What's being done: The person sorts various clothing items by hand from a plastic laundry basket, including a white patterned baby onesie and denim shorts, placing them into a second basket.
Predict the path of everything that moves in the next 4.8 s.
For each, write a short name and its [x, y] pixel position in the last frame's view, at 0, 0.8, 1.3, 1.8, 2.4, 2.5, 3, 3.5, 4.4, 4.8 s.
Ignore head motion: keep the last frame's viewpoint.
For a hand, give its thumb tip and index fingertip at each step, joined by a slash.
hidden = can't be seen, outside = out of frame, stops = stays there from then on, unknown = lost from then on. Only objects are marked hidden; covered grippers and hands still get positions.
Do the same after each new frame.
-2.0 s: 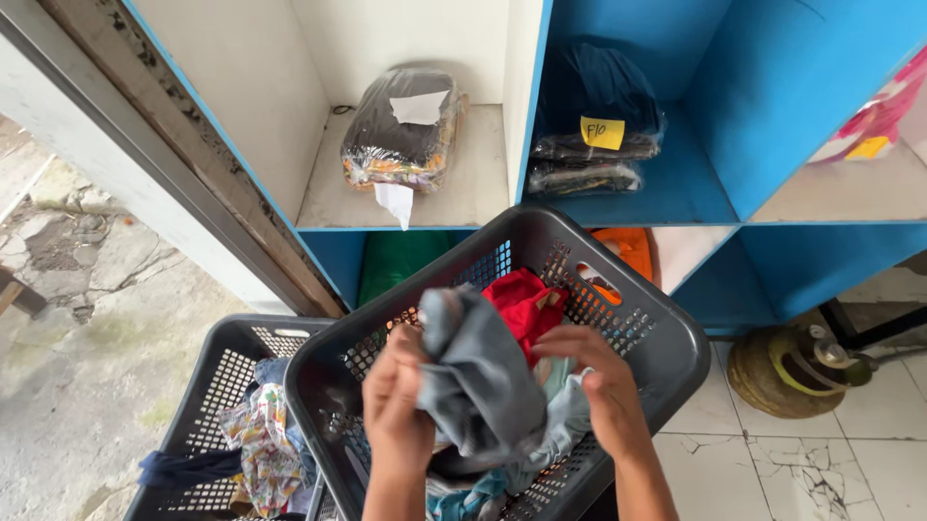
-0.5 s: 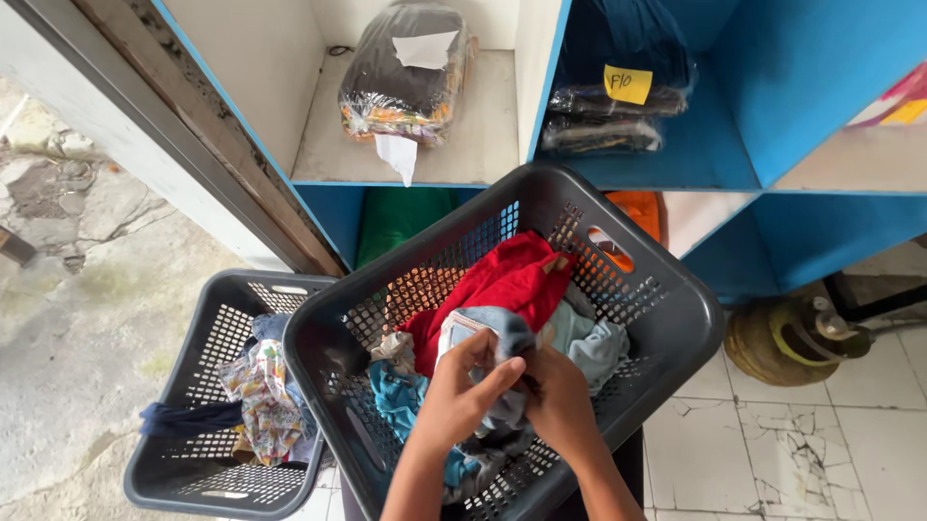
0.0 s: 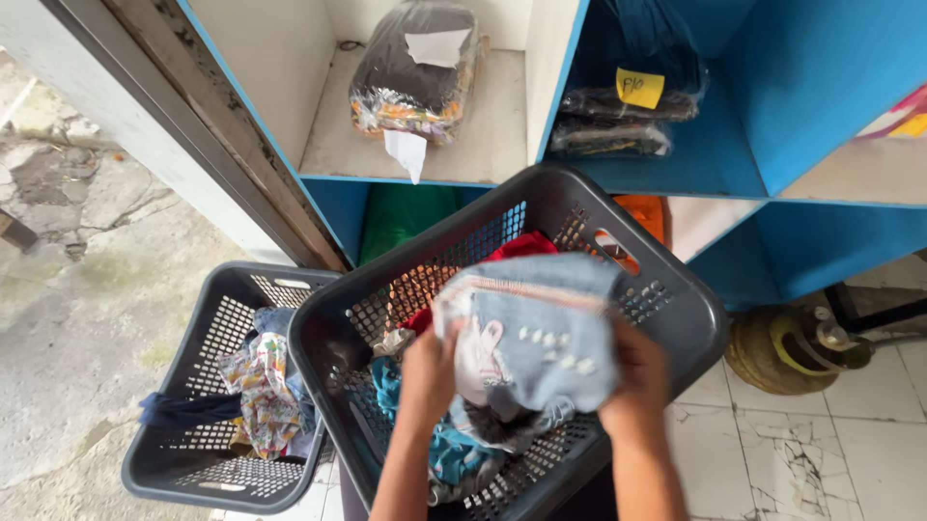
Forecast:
light blue denim pants: [524, 340] [540, 355] [515, 350] [530, 375] [541, 380] [539, 381] [526, 380] [521, 369] [524, 367] [512, 366]
left hand: [455, 327]/[453, 340] [526, 345]/[508, 347] [476, 328]/[493, 321] [500, 336]/[487, 331] [518, 386]/[536, 366] [520, 389]/[530, 368] [506, 374]/[512, 360] [511, 393]/[493, 360] [504, 379]/[494, 374] [521, 401]/[491, 376]
right hand: [605, 336]/[600, 320] [562, 333]/[572, 325] [551, 349]/[561, 333] [567, 349]/[558, 350] [579, 347]/[574, 351] [574, 349]/[569, 353] [542, 360]/[542, 351] [540, 349]/[550, 351] [550, 331]/[558, 327] [525, 345]/[539, 348]

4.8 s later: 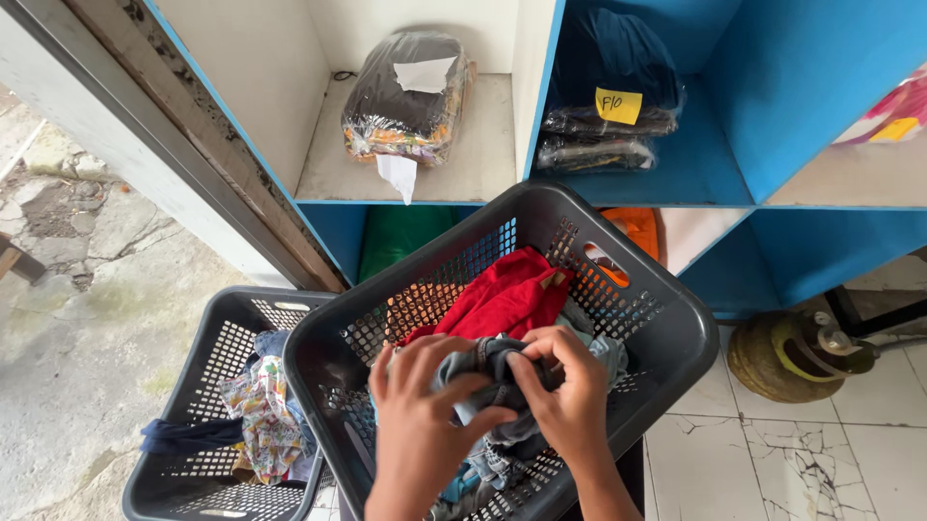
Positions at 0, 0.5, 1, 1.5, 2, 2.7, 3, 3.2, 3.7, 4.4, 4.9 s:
light blue denim pants: [500, 376] [516, 371] [500, 373] [485, 383] [499, 388] [501, 383] [497, 373] [505, 370] [577, 368] [517, 371] [525, 374]
left hand: [508, 410]/[479, 386] [511, 420]/[501, 412] [510, 404]/[482, 399] [506, 421]/[478, 412] [500, 402]/[470, 393] [437, 365]/[452, 367] [437, 357]/[457, 358] [489, 395]/[478, 356] [508, 364]/[496, 366] [493, 378]/[496, 354] [506, 387]/[500, 367]
right hand: [513, 354]/[527, 357] [539, 324]/[555, 323] [521, 343]/[540, 344] [489, 369]/[484, 359] [512, 354]/[511, 348] [548, 344]/[553, 344] [521, 384]/[543, 364] [507, 383]/[534, 380] [705, 342]/[703, 332] [517, 360]/[523, 346] [541, 368]/[549, 371]

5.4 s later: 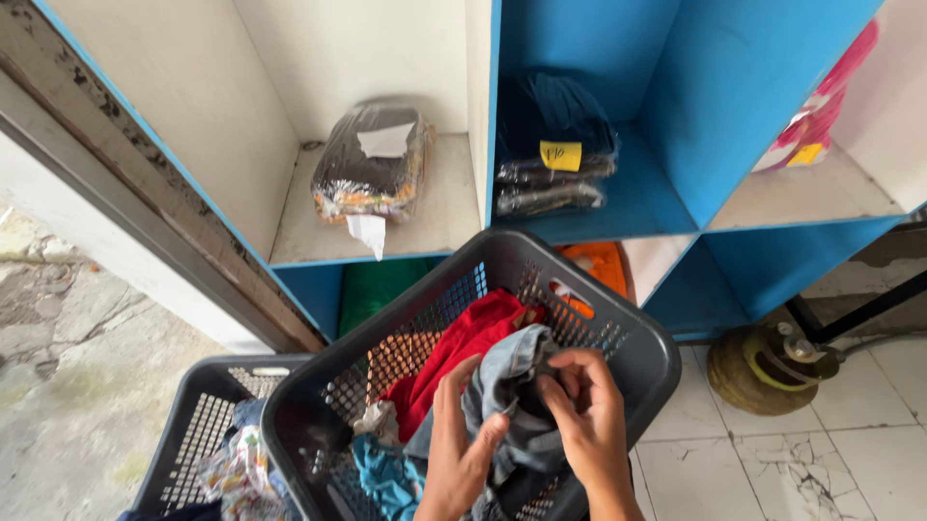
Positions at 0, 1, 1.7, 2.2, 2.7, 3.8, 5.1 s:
light blue denim pants: [510, 398] [503, 391] [550, 403] [485, 440] [468, 442] [535, 405] [444, 407]
left hand: [502, 410]/[474, 367] [489, 426]/[494, 393] [488, 441]/[483, 428] [428, 404]/[443, 394] [460, 426]/[454, 397] [436, 437]/[416, 417] [409, 380]/[423, 361]
right hand: [538, 379]/[548, 363] [517, 421]/[526, 379] [621, 371]/[643, 374] [493, 447]/[495, 395] [480, 441]/[482, 421] [680, 317]/[705, 291] [468, 450]/[490, 374]

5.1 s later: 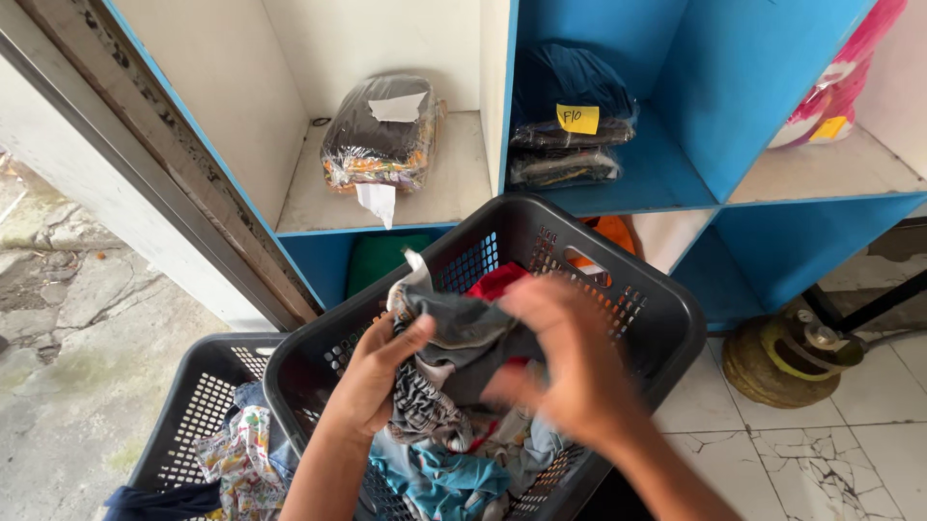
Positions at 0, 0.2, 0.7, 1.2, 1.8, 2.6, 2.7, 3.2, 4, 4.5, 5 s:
light blue denim pants: [463, 347] [462, 347] [480, 332] [479, 352] [476, 376] [480, 363] [468, 364] [456, 369] [471, 387] [459, 405] [471, 393]
left hand: [427, 322]/[440, 309] [450, 344]/[439, 313] [435, 339]/[401, 310] [388, 321]/[411, 293] [396, 296]/[360, 287] [422, 342]/[411, 332] [419, 340]/[415, 333] [383, 319]/[356, 302] [448, 357]/[453, 367] [413, 345]/[432, 358] [379, 348]/[407, 346]
right hand: [489, 390]/[514, 304] [465, 394]/[479, 321] [496, 313]/[517, 309] [534, 305]/[539, 295] [501, 300]/[495, 301] [531, 292]/[542, 271] [481, 355]/[509, 301] [485, 318]/[494, 302] [512, 329]/[482, 306] [505, 348]/[486, 342] [515, 313]/[528, 314]

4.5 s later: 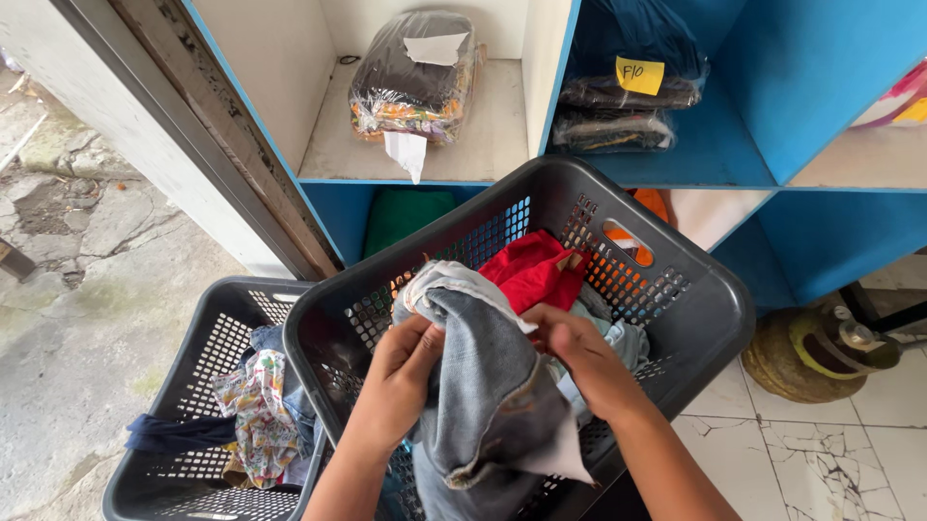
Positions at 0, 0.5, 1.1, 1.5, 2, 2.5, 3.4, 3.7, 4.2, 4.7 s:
light blue denim pants: [485, 391] [497, 378] [471, 402] [477, 387] [492, 385] [504, 379] [494, 383] [496, 386] [501, 382] [514, 377]
left hand: [443, 323]/[460, 338] [405, 323]/[436, 324] [455, 323]/[448, 355] [450, 336]/[451, 361] [478, 399]/[467, 355] [478, 360]/[469, 350] [489, 337]/[482, 359] [494, 342]/[482, 364] [482, 393]/[468, 363] [478, 400]/[448, 369]
right hand: [540, 335]/[516, 324] [549, 296]/[562, 298] [472, 373]/[478, 354] [501, 370]/[497, 359] [533, 360]/[538, 345] [541, 353]/[555, 330] [522, 370]/[517, 352] [523, 366]/[523, 356] [542, 363]/[548, 364] [634, 325]/[620, 317]

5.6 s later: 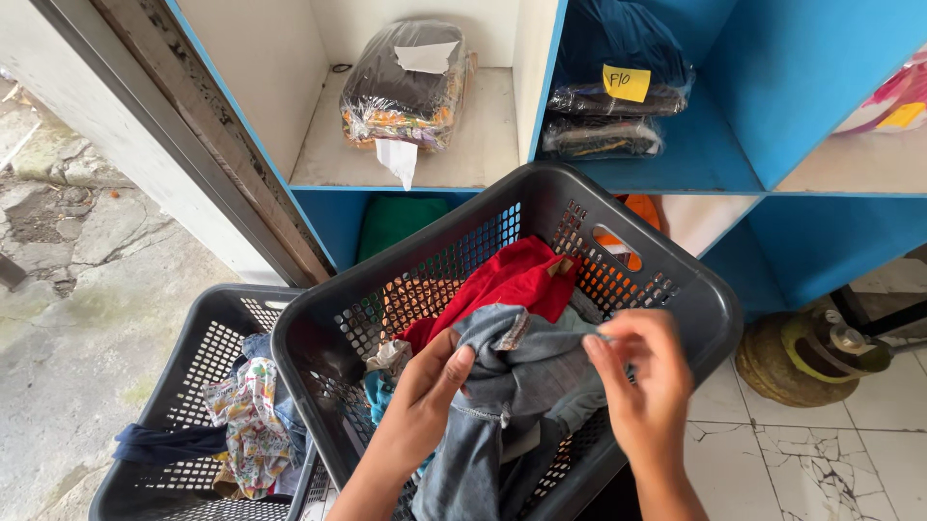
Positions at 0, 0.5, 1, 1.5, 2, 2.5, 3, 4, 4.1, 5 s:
light blue denim pants: [507, 384] [499, 395] [497, 396] [521, 402] [508, 393] [525, 398] [508, 394] [501, 386] stops
left hand: [467, 349]/[478, 366] [488, 356]/[496, 367] [488, 361]/[505, 347] [513, 400]/[511, 349] [493, 413]/[490, 375] [499, 399]/[491, 376] [480, 384]/[470, 378] [460, 358]/[484, 376] [464, 352]/[491, 356] [470, 356]/[497, 348]
right hand: [591, 342]/[602, 331] [530, 366]/[530, 346] [518, 375]/[522, 356] [553, 377]/[561, 371] [553, 386]/[570, 377] [568, 365]/[567, 331] [596, 362]/[603, 362] [550, 350]/[552, 339] [542, 357]/[546, 335] [516, 388]/[523, 359]

